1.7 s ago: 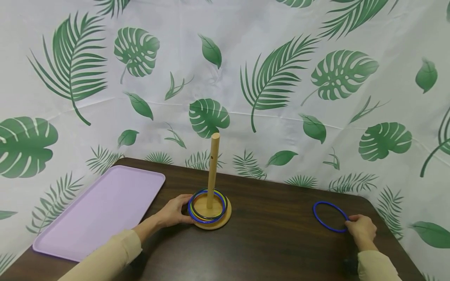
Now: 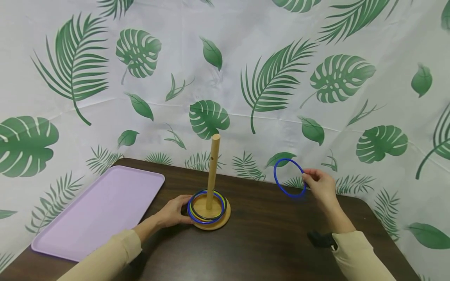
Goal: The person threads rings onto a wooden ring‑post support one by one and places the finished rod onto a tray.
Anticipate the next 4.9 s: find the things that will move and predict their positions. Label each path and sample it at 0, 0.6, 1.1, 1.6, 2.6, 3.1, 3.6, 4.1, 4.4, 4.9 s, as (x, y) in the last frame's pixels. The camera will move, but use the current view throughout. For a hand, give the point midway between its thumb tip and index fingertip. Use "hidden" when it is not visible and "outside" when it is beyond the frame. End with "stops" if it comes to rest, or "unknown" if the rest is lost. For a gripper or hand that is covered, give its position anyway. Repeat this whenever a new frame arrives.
blue plastic ring: (290, 178) (267, 161) (249, 153) (234, 150) (216, 160) (215, 185) (211, 198) (209, 202) stops
right hand: (305, 173) (281, 153) (263, 145) (249, 141) (232, 152) (229, 175) (225, 186) (223, 189) stops

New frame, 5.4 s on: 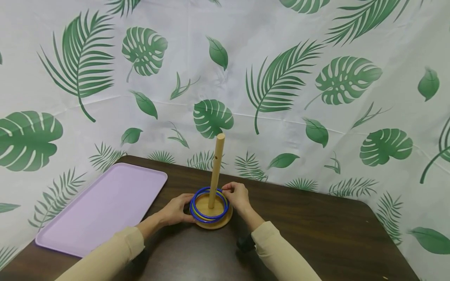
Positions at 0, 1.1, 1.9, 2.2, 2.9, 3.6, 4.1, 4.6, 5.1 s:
blue plastic ring: (211, 204) (210, 205) (210, 205) (210, 205) (213, 203) (222, 207) (226, 209) (231, 208) (237, 206)
wooden ring post with stacked rings: (214, 191) (214, 191) (214, 191) (214, 192) (218, 191) (229, 193) (233, 195) (238, 195) (244, 192)
lilac plastic tray: (107, 208) (107, 208) (107, 208) (107, 208) (107, 208) (107, 208) (107, 208) (113, 210) (140, 213)
left hand: (201, 208) (201, 209) (185, 199) (166, 189) (111, 181) (87, 189) (85, 193) (86, 196) (114, 201)
right hand: (225, 191) (226, 185) (215, 183) (215, 183) (220, 182) (231, 185) (236, 187) (241, 187) (248, 184)

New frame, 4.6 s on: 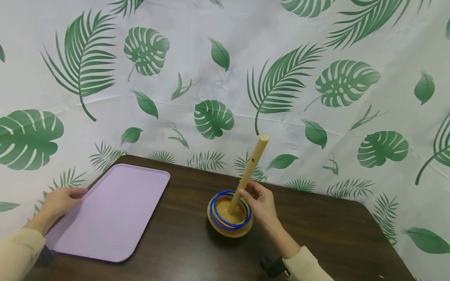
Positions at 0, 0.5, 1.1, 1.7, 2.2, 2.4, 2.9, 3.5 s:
blue plastic ring: (232, 208) (238, 206) (248, 203) (252, 210) (250, 216) (249, 216) (249, 218) hidden
wooden ring post with stacked rings: (239, 195) (245, 192) (255, 189) (258, 196) (256, 203) (255, 204) (255, 205) hidden
lilac plastic tray: (115, 210) (142, 213) (195, 223) (236, 230) (242, 231) (242, 232) (243, 232) hidden
left hand: (86, 196) (114, 200) (167, 208) (208, 213) (213, 215) stops
right hand: (242, 187) (249, 184) (258, 182) (260, 188) (258, 195) stops

